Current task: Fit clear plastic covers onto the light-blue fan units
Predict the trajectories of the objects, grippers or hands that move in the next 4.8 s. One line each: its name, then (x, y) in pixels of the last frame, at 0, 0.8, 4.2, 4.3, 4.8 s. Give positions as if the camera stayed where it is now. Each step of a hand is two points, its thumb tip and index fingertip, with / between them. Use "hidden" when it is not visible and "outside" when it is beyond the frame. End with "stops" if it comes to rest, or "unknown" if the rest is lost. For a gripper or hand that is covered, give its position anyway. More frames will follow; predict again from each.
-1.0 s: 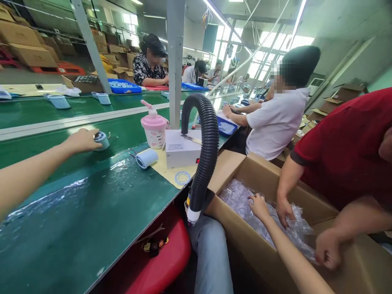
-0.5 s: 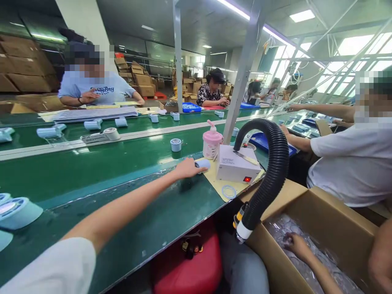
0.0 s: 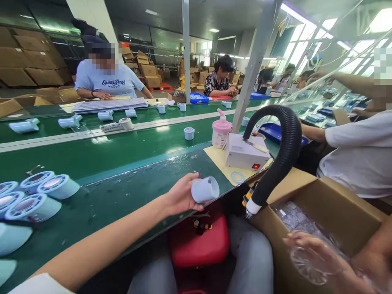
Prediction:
light-blue fan unit: (205, 189) (210, 256) (202, 239) (207, 242) (211, 269)
clear plastic cover: (309, 261) (234, 269) hidden hidden hidden
clear plastic cover: hidden hidden hidden (335, 241) (239, 244)
left hand: (206, 178)/(210, 188) (218, 285)/(220, 245) (214, 220)/(212, 231) (216, 221)/(215, 233) (226, 254)/(225, 262)
right hand: (288, 266)/(278, 245) (223, 275)/(226, 280) (313, 224)/(314, 227) (323, 229)/(323, 243) (241, 265)/(225, 243)

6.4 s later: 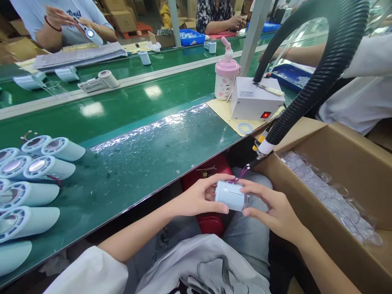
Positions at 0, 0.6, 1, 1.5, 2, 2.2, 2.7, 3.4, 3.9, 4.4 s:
light-blue fan unit: (230, 195) (231, 199) (230, 199) (230, 199) (228, 194) (228, 191) (249, 164) (240, 170) (238, 175) (238, 180)
clear plastic cover: (241, 198) (243, 202) (242, 201) (243, 202) (240, 197) (240, 195) (260, 175) (255, 182) (258, 185) (257, 190)
left hand: (231, 214)/(236, 180) (227, 224)/(238, 181) (224, 222)/(237, 182) (224, 224)/(239, 185) (228, 215)/(232, 180) (229, 207)/(231, 176) (257, 161)/(250, 157) (241, 176)/(235, 163) (240, 194)/(249, 167) (237, 195)/(251, 189)
right hand: (243, 211)/(240, 193) (247, 202)/(241, 189) (247, 189)/(240, 189) (242, 181)/(233, 197) (250, 190)/(231, 187) (239, 214)/(241, 186) (250, 176)/(258, 166) (257, 184)/(257, 172) (270, 183)/(258, 177) (269, 190)/(258, 180)

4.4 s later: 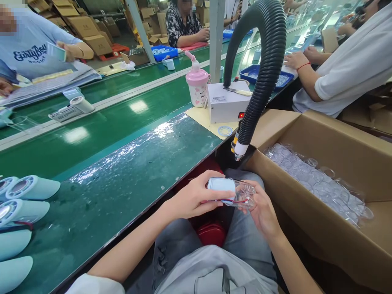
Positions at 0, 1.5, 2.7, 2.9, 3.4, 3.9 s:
light-blue fan unit: (221, 188) (222, 200) (220, 210) (221, 212) (220, 213) (226, 219)
clear plastic cover: (243, 194) (242, 202) (232, 211) (235, 223) (233, 216) (230, 220)
left hand: (222, 204)/(234, 196) (220, 218)/(223, 187) (215, 229)/(221, 195) (216, 231)/(222, 197) (221, 234)/(224, 199) (222, 243)/(228, 202)
right hand: (252, 193)/(243, 184) (238, 211)/(235, 216) (242, 215)/(234, 206) (228, 239)/(226, 192) (230, 212)/(217, 202) (238, 203)/(226, 194)

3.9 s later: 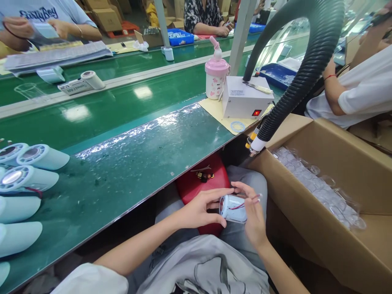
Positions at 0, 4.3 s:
light-blue fan unit: (234, 208) (81, 102)
clear plastic cover: (239, 210) (83, 106)
left hand: (229, 230)/(238, 193) (158, 171)/(173, 179)

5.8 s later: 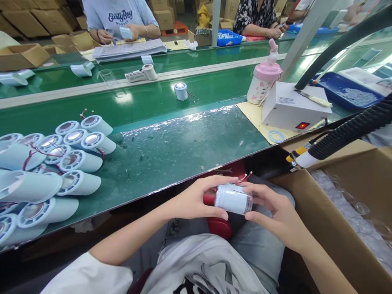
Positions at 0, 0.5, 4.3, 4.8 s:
light-blue fan unit: (232, 198) (232, 201) (185, 85) (185, 85)
light-blue fan unit: (99, 143) (99, 143) (190, 186) (219, 196)
clear plastic cover: (243, 202) (244, 204) (186, 88) (186, 88)
left hand: (230, 223)/(240, 179) (229, 224)/(241, 182) (191, 165)/(196, 177) (227, 196)/(229, 190)
right hand: (244, 213)/(241, 193) (248, 202)/(242, 189) unknown

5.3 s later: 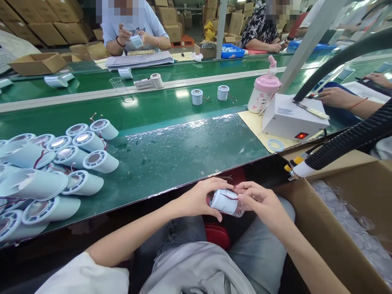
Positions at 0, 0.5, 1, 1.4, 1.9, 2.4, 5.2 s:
light-blue fan unit: (225, 201) (229, 199) (231, 204) (232, 206) (232, 206) (233, 205) (188, 98)
light-blue fan unit: (101, 161) (101, 161) (101, 161) (101, 161) (101, 161) (101, 161) (172, 183)
clear plastic cover: (237, 206) (240, 202) (242, 208) (244, 209) (244, 210) (244, 209) (189, 101)
left hand: (226, 222)/(234, 189) (229, 218)/(234, 182) (227, 228)/(238, 186) (226, 230)/(239, 187) (226, 231)/(241, 189) (229, 228)/(239, 190) (170, 171)/(174, 172)
right hand: (237, 194)/(239, 206) (241, 215)/(237, 198) (243, 219)/(241, 196) (245, 213)/(241, 195) (247, 196)/(237, 203) (248, 192)/(232, 211) (223, 214)/(213, 199)

